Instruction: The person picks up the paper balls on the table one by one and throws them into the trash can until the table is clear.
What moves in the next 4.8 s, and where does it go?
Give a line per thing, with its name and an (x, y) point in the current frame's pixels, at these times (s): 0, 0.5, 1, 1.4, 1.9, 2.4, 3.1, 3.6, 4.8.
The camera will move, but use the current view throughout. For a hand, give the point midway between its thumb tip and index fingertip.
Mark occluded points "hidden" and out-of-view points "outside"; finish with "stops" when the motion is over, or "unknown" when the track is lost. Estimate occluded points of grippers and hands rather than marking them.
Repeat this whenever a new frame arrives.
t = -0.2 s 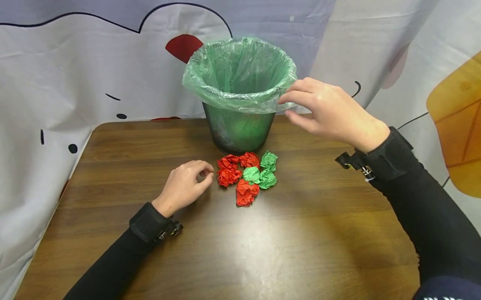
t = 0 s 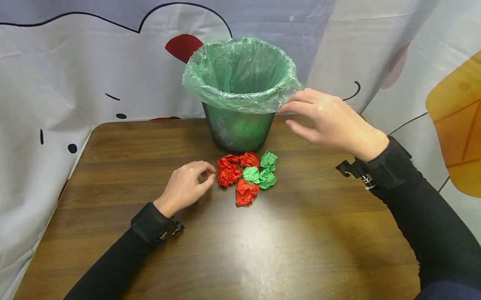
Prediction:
red paper ball: (247, 193) (247, 193) (247, 193) (247, 193) (247, 193) (247, 193) (242, 192) (230, 171) (220, 100)
left hand: (212, 174) (214, 176) (220, 179) (228, 182) (241, 188) (245, 191) (236, 183) (226, 161) (211, 92)
right hand: (282, 119) (279, 141) (278, 152) (278, 158) (278, 165) (279, 167) (281, 168) stops

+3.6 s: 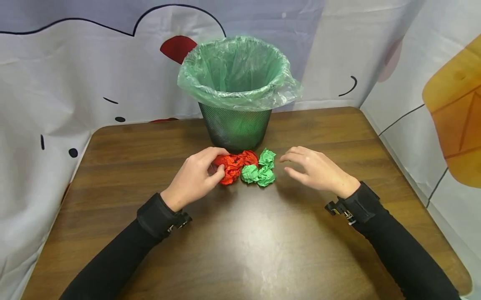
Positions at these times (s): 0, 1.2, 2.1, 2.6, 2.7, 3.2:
red paper ball: (228, 169) (214, 99) (212, 62) (209, 51) (210, 51) (216, 46)
left hand: (223, 160) (205, 92) (201, 51) (200, 40) (202, 39) (208, 36)

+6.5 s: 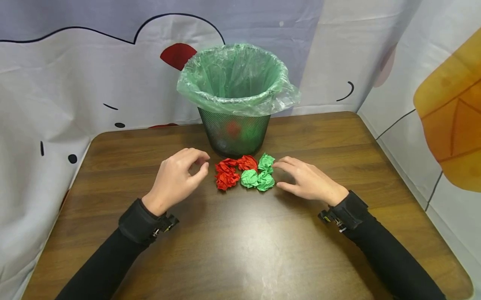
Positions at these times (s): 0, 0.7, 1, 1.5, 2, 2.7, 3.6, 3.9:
green paper ball: (265, 181) (265, 181) (264, 183) (265, 183) (272, 179) (277, 159) (282, 123) (280, 107)
green paper ball: (250, 178) (250, 178) (250, 178) (250, 178) (252, 181) (256, 198) stops
left hand: (204, 162) (205, 168) (206, 167) (207, 169) (207, 171) (205, 174) stops
right hand: (272, 175) (264, 178) (263, 181) (265, 181) (272, 177) (279, 159) (287, 124) (286, 108)

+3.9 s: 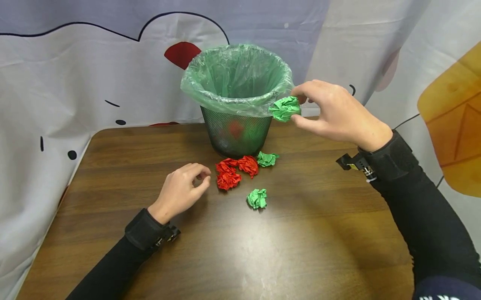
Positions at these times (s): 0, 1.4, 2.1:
green paper ball: (285, 108) (274, 58) hidden
right hand: (290, 109) (279, 60) (263, 59)

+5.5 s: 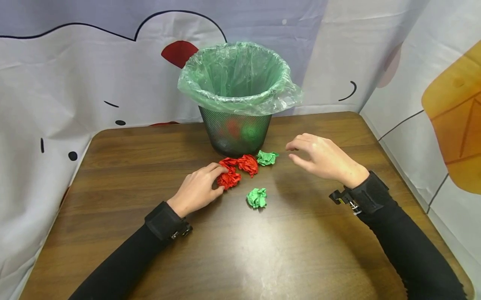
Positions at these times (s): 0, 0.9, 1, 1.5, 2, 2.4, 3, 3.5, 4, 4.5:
red paper ball: (228, 179) (228, 179) (227, 177) (223, 163) (215, 143) (210, 126) (205, 97) (202, 78) (200, 60) (206, 48)
left hand: (223, 178) (221, 179) (221, 177) (215, 163) (207, 144) (202, 128) (197, 100) (193, 81) (193, 62) (196, 45)
right hand: (285, 154) (286, 158) (286, 159) (286, 162) (286, 165) stops

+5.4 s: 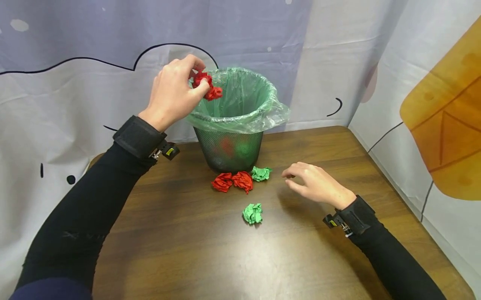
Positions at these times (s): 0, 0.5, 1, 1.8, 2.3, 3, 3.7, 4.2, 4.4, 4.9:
left hand: (202, 77) (199, 91) (191, 109) (190, 151) (195, 167) (200, 175) (199, 176) stops
right hand: (280, 179) (280, 180) (281, 179) (281, 179) (278, 177) (267, 172) (260, 176) (259, 178) (261, 180) (267, 178)

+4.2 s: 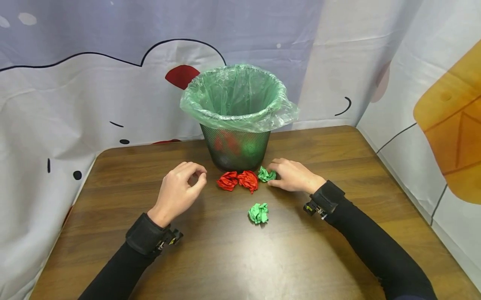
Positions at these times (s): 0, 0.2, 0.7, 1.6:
green paper ball: (266, 175) (269, 177) (276, 178) (279, 162)
right hand: (265, 178) (267, 179) (273, 178) (278, 166)

